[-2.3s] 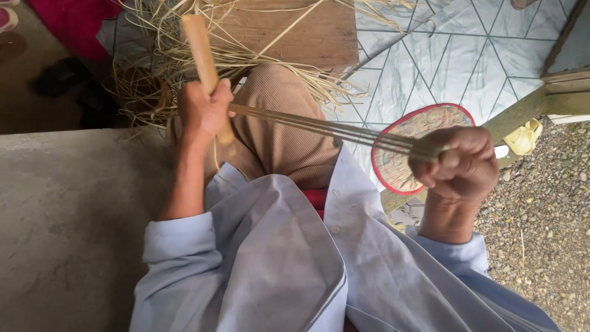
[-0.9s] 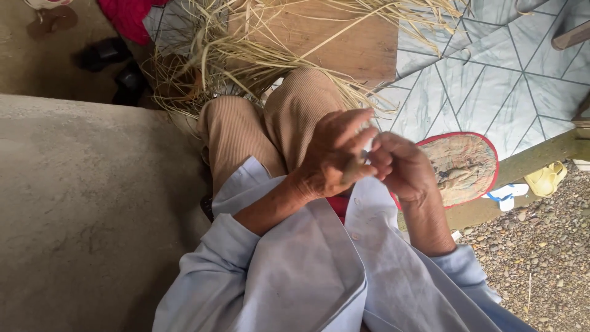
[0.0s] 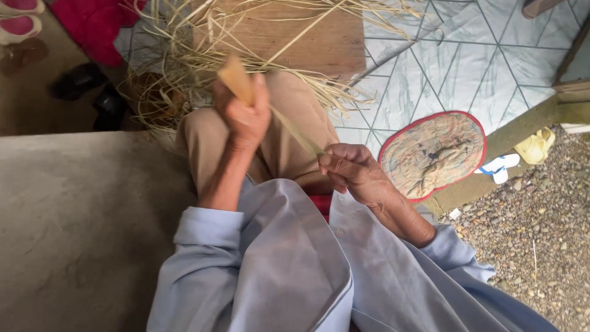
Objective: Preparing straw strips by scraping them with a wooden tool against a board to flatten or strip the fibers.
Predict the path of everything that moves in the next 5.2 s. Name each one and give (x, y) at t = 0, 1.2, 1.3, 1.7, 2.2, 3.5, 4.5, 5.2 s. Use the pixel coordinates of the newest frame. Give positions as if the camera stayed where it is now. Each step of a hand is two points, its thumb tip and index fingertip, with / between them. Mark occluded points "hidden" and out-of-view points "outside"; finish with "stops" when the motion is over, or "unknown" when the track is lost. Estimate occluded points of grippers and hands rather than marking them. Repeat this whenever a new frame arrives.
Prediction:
flat wooden scraping tool: (240, 85) (214, 42) (220, 47) (232, 51) (214, 50) (214, 121) (229, 125) (230, 131)
small bunch of straw strips: (286, 124) (260, 61) (263, 65) (253, 63) hidden hidden hidden hidden
left hand: (259, 76)/(230, 59) (229, 53)/(221, 52) (234, 59)/(225, 59) (236, 64)/(232, 62) (220, 63)/(215, 66) (223, 106)/(234, 109) (235, 109)/(243, 110) (236, 115)/(245, 116)
right hand: (320, 157)/(326, 175) (367, 89)/(364, 91) (365, 89)/(362, 91) (359, 94)/(366, 92) (300, 66)/(305, 63) (301, 60)/(291, 54) (296, 66)/(290, 67) (385, 37)/(383, 44)

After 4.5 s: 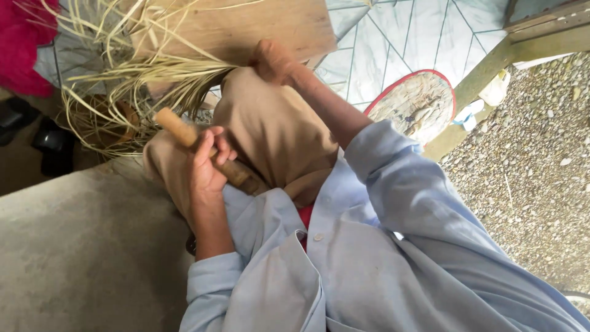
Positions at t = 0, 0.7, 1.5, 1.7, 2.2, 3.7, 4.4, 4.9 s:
flat wooden scraping tool: (208, 150) (210, 156) (243, 112) (235, 114) (49, 176) (239, 145) (180, 141) (184, 168)
small bunch of straw strips: hidden (311, 2) (272, 109) (262, 109) (175, 126) (215, 129) (208, 129) (209, 115)
left hand: (209, 132)/(219, 131) (212, 137)/(222, 135) (265, 98)/(267, 102) (255, 100)/(252, 102) (9, 147)/(7, 138) (283, 137)/(265, 148) (211, 119)/(207, 128) (206, 143)/(213, 140)
right hand: (259, 65)/(253, 67) (344, 11)/(343, 19) (321, 108)/(308, 114) (330, 132)/(321, 139) (385, 95)/(377, 104) (281, 142)/(279, 150) (285, 155)/(282, 163) (280, 156)/(278, 162)

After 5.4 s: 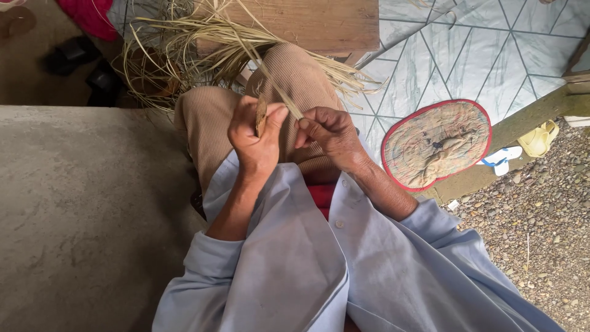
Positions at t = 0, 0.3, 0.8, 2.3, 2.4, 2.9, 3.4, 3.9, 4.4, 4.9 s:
flat wooden scraping tool: (261, 118) (286, 129) (234, 150) (331, 110) (342, 108) (326, 76) (295, 52) (208, 31) (309, 125) (278, 93)
small bunch of straw strips: (258, 63) (270, 53) (292, 34) (256, 76) (260, 72) (269, 72) (306, 96) (264, 88) (263, 90) (256, 98)
left hand: (286, 106)/(282, 109) (307, 130)/(303, 135) (276, 157)/(268, 162) (344, 117)/(325, 121) (354, 124)/(336, 123) (338, 79)/(320, 91) (303, 56)/(296, 76) (217, 24)/(215, 50) (339, 122)/(334, 112) (295, 80)/(282, 83)
right hand: (299, 122)/(297, 128) (308, 109)/(304, 113) (320, 89)/(315, 94) (322, 129)/(323, 135) (329, 130)/(333, 136) (336, 130)/(332, 143) (377, 162)/(376, 177) (413, 182)/(405, 166) (345, 126)/(339, 134) (315, 119)/(310, 129)

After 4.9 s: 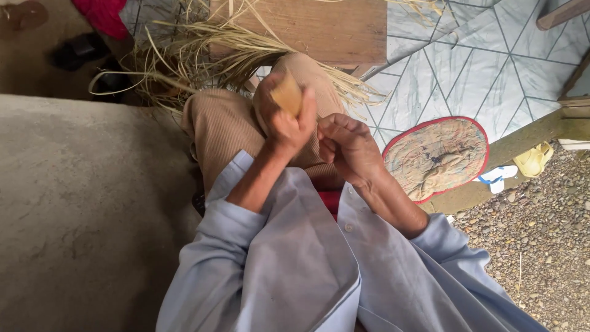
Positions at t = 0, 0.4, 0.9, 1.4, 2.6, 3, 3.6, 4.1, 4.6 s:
flat wooden scraping tool: (289, 98) (209, 51) (298, 92) (332, 114) (219, 93) (244, 97) (299, 127) (326, 182) (332, 163)
small bunch of straw strips: (267, 101) (260, 97) (307, 137) (271, 95) (298, 108) (296, 99) (293, 93) (299, 87) (343, 144)
left hand: (306, 85)/(294, 88) (220, 36)/(225, 51) (320, 102)/(304, 108) (346, 119)/(328, 129) (233, 85)/(231, 96) (266, 89)/(269, 91) (321, 120)/(314, 128) (331, 177)/(334, 179) (357, 143)/(347, 132)
right hand: (322, 125)/(317, 134) (334, 171)/(344, 190) (329, 152)/(327, 152) (330, 138)/(334, 150) (353, 150)/(348, 158) (354, 152)/(350, 159) (339, 145)/(333, 152) (332, 123)/(327, 129) (340, 138)/(336, 142)

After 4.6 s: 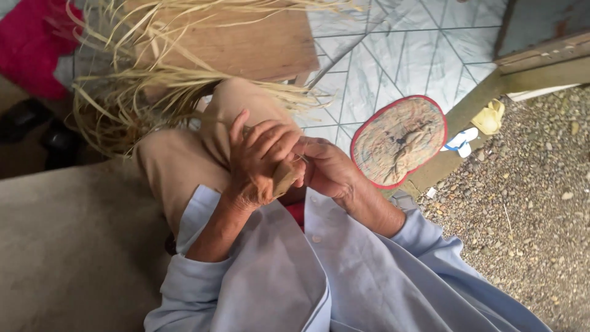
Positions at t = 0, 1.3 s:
flat wooden scraping tool: (284, 179) (317, 126)
small bunch of straw strips: (297, 155) (242, 109)
left hand: (302, 154)/(291, 146) (327, 140)/(324, 140)
right hand: (293, 150)/(290, 155) (313, 150)/(323, 156)

